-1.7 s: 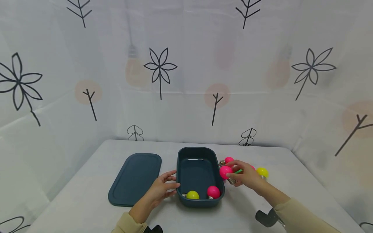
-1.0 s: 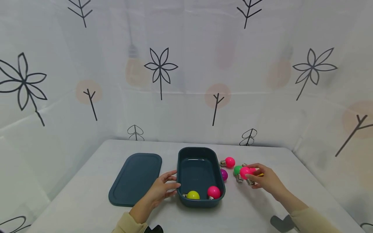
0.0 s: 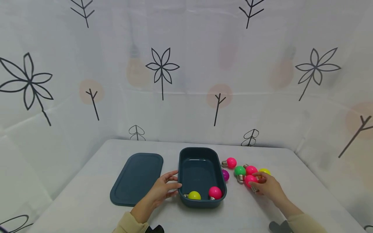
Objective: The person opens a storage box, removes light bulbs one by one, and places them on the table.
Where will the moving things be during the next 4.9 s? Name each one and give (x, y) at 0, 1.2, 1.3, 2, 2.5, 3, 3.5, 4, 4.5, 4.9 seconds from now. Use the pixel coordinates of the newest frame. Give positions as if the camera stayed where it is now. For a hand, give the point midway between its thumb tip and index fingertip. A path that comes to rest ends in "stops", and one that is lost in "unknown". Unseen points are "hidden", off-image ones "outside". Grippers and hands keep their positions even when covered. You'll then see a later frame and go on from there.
right hand: (259, 181) (255, 171) (253, 170) (240, 165) (230, 163) (222, 160) (211, 158) (199, 165) (195, 180) (197, 191)

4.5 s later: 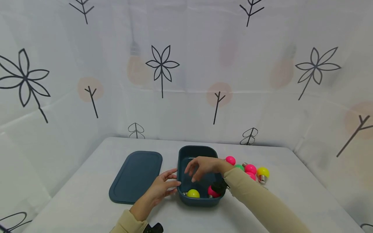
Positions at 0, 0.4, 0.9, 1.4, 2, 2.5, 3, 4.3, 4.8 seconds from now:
yellow light bulb: (193, 194) (193, 194) (192, 193) (192, 192) (194, 189) (198, 181) (206, 174) (231, 172) (234, 180)
right hand: (194, 178) (196, 189) (197, 195) (197, 192) (199, 188) (204, 180) (211, 173) (237, 173) (240, 180)

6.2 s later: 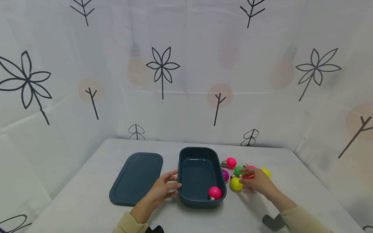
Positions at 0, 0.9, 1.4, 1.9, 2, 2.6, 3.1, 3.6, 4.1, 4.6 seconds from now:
pink light bulb: (215, 193) (215, 193) (215, 193) (215, 193) (215, 193) (215, 193) (211, 195) (208, 196) (206, 194) (206, 188)
right hand: (245, 178) (235, 169) (227, 167) (217, 167) (214, 168) (208, 182) (212, 197) (213, 198) (209, 194) (211, 186)

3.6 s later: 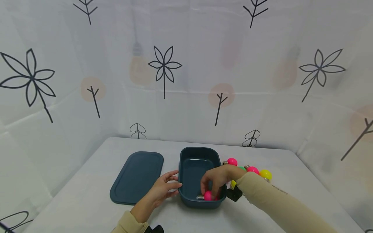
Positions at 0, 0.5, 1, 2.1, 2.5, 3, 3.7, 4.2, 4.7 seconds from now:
pink light bulb: (209, 196) (207, 195) (207, 188) (225, 183) (233, 184) (243, 185) (258, 187) (266, 191) hidden
right hand: (213, 198) (210, 194) (212, 186) (231, 180) (239, 181) (249, 183) (264, 185) (272, 188) unknown

